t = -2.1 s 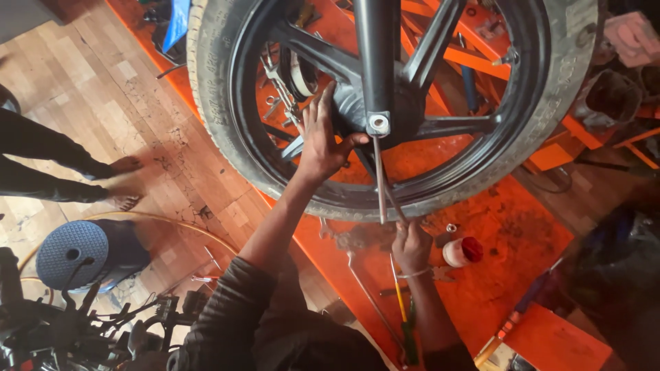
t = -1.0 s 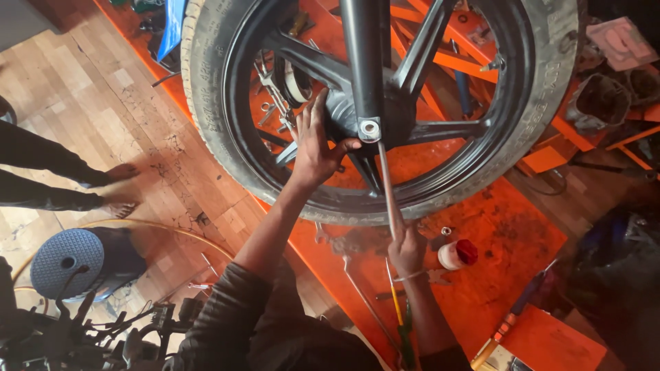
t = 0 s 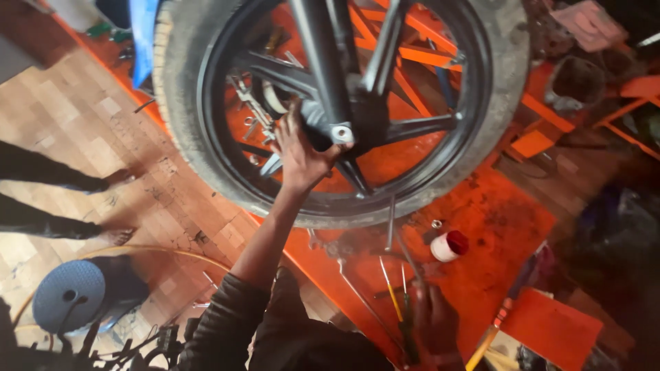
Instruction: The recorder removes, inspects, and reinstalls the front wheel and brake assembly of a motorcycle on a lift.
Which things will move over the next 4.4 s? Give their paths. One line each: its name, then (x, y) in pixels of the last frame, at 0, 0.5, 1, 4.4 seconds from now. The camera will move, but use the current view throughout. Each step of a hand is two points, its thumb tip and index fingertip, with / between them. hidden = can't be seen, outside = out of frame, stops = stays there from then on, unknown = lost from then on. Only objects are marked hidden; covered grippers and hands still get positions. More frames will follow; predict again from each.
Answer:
motorcycle front wheel: (345, 108) (327, 103) (326, 107) (332, 159)
T-handle socket wrench: (419, 276) (420, 300) (417, 287) (417, 287)
left hand: (351, 144)/(297, 99) (346, 139)/(294, 98) (286, 119)/(276, 99) outside/(326, 325)
right hand: (421, 287)/(417, 281) (440, 314)/(440, 297) (490, 106)/(484, 114) (483, 267)/(483, 250)

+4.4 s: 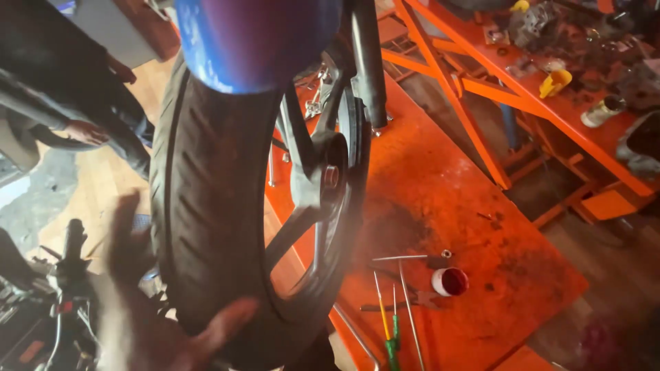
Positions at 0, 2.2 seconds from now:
motorcycle front wheel: (304, 180) (266, 196)
drum brake plate with shoes: (353, 126) (382, 124)
left hand: outside/(144, 292) (392, 115)/(393, 103)
right hand: (441, 300)/(446, 284) (488, 208)/(488, 193)

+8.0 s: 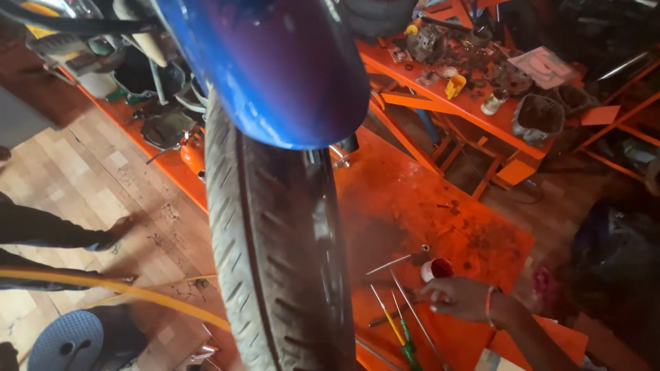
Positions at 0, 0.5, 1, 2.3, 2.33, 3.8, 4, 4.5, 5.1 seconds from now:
drum brake plate with shoes: hidden hidden (374, 131) (402, 175) (399, 175) (419, 167) (415, 166) (411, 156) (412, 163)
right hand: (433, 303)/(424, 287) (352, 141)/(358, 116) (388, 134)/(389, 115) (455, 253)/(454, 248) (454, 254)/(454, 250) (468, 197)/(454, 173) (472, 199)/(459, 185) (482, 239)/(464, 230) (461, 244)/(455, 242)

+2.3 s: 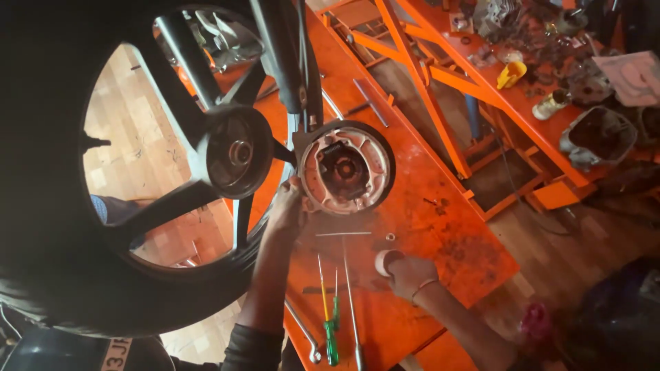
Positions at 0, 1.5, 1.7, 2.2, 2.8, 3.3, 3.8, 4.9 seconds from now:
drum brake plate with shoes: (344, 169) (351, 167) (349, 164) (346, 151) (347, 160) (347, 160) (348, 161) (352, 164)
left hand: (301, 170)/(311, 182) (310, 179)/(318, 185) (312, 177)/(319, 183) (311, 167)/(315, 174) (309, 172)/(315, 180) (309, 173)/(315, 178) (312, 173)/(315, 181) (316, 176)/(319, 183)
right hand: (390, 277)/(395, 273) (383, 223)/(366, 188) (388, 227)/(369, 205) (409, 276)/(394, 257) (399, 270)/(393, 266) (366, 226)/(359, 183) (372, 215)/(362, 181) (383, 191)/(370, 172)

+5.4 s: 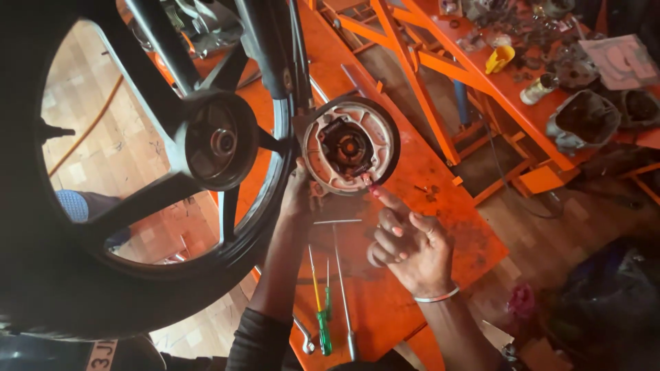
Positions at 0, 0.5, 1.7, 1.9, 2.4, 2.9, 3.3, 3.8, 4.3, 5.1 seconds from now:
drum brake plate with shoes: (350, 146) (352, 144) (351, 128) (349, 125) (337, 126) (335, 135) (335, 146) (333, 151) (339, 153) (344, 153)
dirty grey rag: hidden hidden hidden hidden hidden hidden hidden (366, 203) (355, 220) (371, 204)
left hand: (298, 161)/(324, 163) (309, 158)/(323, 163) (315, 142)/(318, 147) (310, 140)/(318, 146) (307, 141)/(309, 152) (297, 149)/(304, 150) (292, 158)/(298, 178) (278, 165)/(303, 170) (285, 171)/(307, 178) (291, 166)/(311, 187)
right hand: (419, 216)/(380, 192) (421, 206)/(382, 188) (374, 283)/(397, 245) (373, 281)/(391, 242) (373, 285)/(390, 245) (352, 253)/(352, 233) (325, 231)/(326, 226) (375, 202)/(380, 193) (367, 211)/(370, 208) (366, 202)/(369, 194)

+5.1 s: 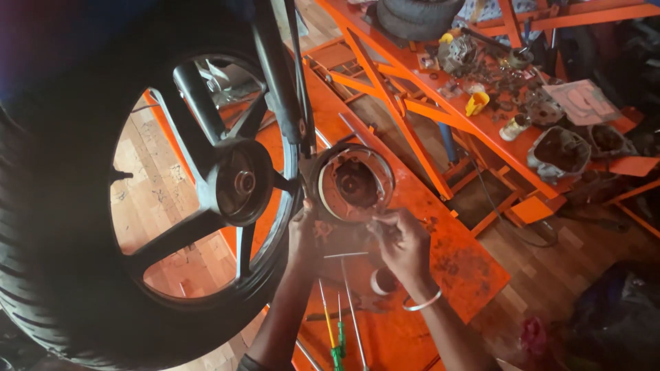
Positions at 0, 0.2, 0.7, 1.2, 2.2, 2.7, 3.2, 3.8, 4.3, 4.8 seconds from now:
drum brake plate with shoes: (352, 183) (350, 182) (332, 155) (316, 116) (316, 116) (316, 116) (330, 107) (353, 168) (292, 177) (281, 186)
dirty grey rag: (379, 227) (390, 265) (405, 253) (331, 261) (419, 322) hidden hidden hidden hidden hidden
left hand: (305, 198)/(323, 217) (304, 197)/(320, 210) (326, 175)/(320, 170) (334, 264)/(335, 260) (407, 358)/(404, 331) unknown
right hand: (375, 225)/(377, 217) (385, 261)/(387, 254) (408, 250)/(405, 235) (382, 285)/(381, 281) (421, 337)/(417, 328) (378, 164)/(377, 134) (345, 118)/(340, 97) (397, 177)/(370, 135) (302, 238)/(316, 161) (297, 210)/(312, 164)

